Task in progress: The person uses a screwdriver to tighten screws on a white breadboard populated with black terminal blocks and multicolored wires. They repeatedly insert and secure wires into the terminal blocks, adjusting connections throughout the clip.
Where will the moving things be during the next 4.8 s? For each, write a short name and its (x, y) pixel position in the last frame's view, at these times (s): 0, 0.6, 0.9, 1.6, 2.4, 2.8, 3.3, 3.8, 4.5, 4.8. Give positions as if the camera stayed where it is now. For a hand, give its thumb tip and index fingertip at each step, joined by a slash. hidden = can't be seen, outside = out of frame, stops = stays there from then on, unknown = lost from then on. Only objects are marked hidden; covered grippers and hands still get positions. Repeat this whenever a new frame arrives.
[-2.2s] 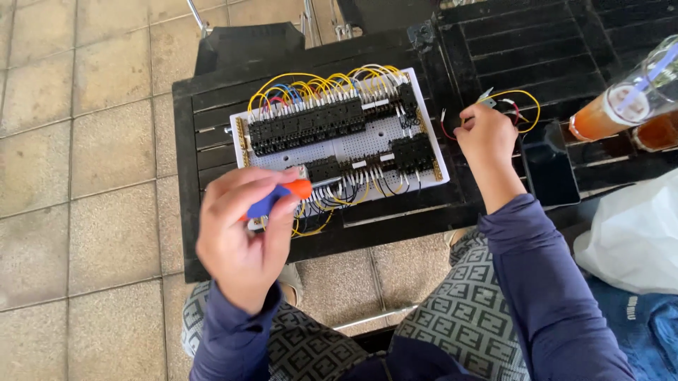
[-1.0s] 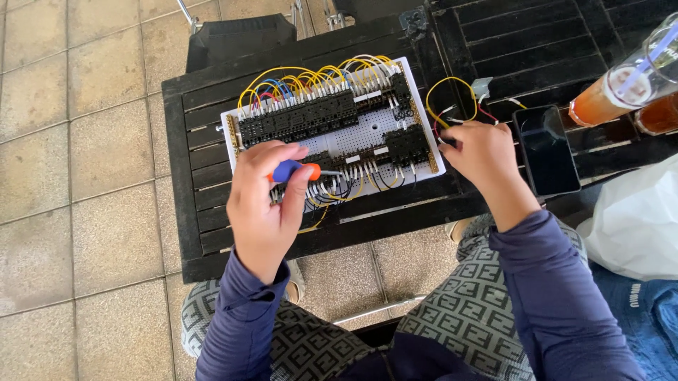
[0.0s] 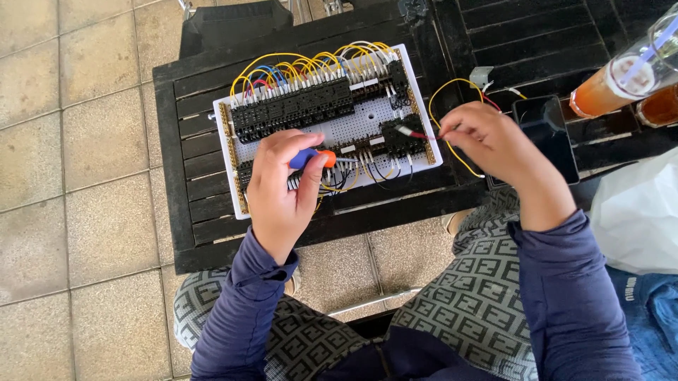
blue and orange screwdriver: (320, 159) (352, 142) hidden hidden hidden hidden hidden (381, 128) stops
short red wire: (418, 135) (403, 162) (403, 157) (412, 151) (396, 168) stops
left hand: (319, 153)/(312, 137) (364, 137)/(369, 117) (381, 136)/(391, 115) (404, 132)/(403, 143) (400, 124)/(405, 111) (389, 129)/(397, 81) (395, 119)/(386, 89) (381, 131)/(394, 75) (391, 128)/(390, 80) (394, 123)/(397, 90)
right hand: (449, 135)/(441, 130) (418, 150)/(413, 143) (415, 146)/(416, 119) (402, 158)/(402, 140) (398, 168)/(398, 162) (399, 178)/(397, 174) (391, 177)/(390, 176) (391, 176)/(391, 175) stops

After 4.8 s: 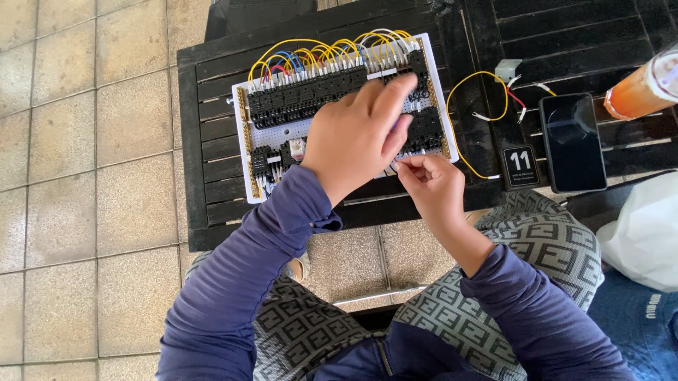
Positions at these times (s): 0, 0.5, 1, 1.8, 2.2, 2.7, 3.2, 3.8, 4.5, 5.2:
blue and orange screwdriver: (388, 122) (385, 116) (390, 125) (388, 118) (396, 119) (396, 122) (387, 135) (434, 96) (423, 100) (439, 120)
left hand: (404, 114)/(409, 80) (408, 105)/(390, 81) (407, 113)/(402, 65) (381, 117)/(400, 84) (380, 123)/(407, 96) (391, 127)/(405, 88) (390, 136)/(404, 103) (436, 106)/(459, 56) (420, 107)/(443, 63) (430, 128)/(461, 93)
right hand: (399, 166)/(400, 164) (399, 166)/(397, 164) (401, 162)/(400, 161) (398, 162)/(398, 162) (397, 163)/(398, 163) (395, 164)/(396, 164) (421, 160)/(429, 140) (423, 151)/(426, 156) (425, 149)/(423, 156) (421, 163)/(420, 168)

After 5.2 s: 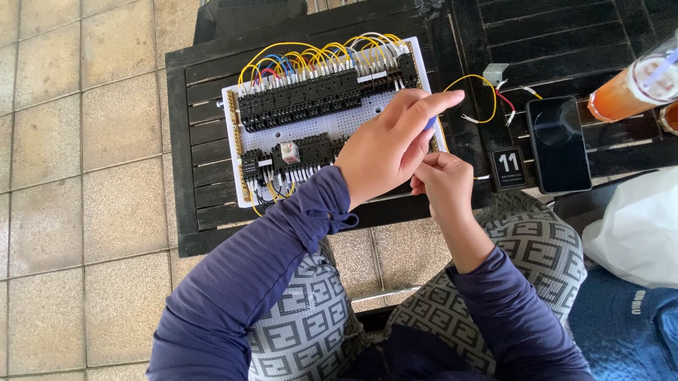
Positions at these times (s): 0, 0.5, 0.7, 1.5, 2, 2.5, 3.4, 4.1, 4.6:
left hand: (421, 132)/(451, 98) (416, 133)/(457, 106) (422, 135)/(462, 117) (429, 140)/(457, 101) (441, 133)/(444, 95) (449, 134)/(447, 116) (444, 134)/(444, 106) (436, 124)/(459, 93) (440, 129)/(454, 94)
right hand: (413, 166)/(412, 171) (414, 162)/(411, 167) (414, 165)/(411, 170) (424, 158)/(447, 178) (427, 140)/(421, 178) (420, 170)/(414, 179) (423, 167)/(420, 183) (424, 170)/(424, 183) (422, 164)/(421, 179)

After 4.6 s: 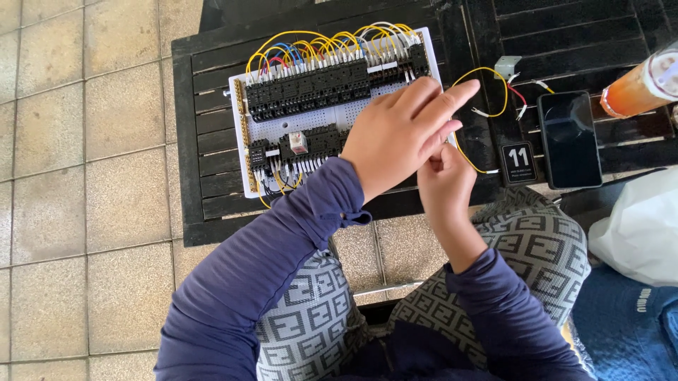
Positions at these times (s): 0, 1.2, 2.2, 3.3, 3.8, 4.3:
blue and orange screwdriver: hidden hidden hidden hidden (445, 74) (247, 219)
short red wire: hidden (419, 167) hidden hidden (419, 153) (419, 153)
left hand: (453, 120)/(470, 84) (454, 109)/(443, 66) (456, 105)/(465, 57) (449, 112)/(467, 65) (464, 88)/(470, 33) (203, 209)/(187, 186)
right hand: (431, 157)/(430, 172) (422, 156)/(439, 152) (426, 153)/(443, 127) (420, 150)/(440, 132) (486, 190)/(487, 182) outside

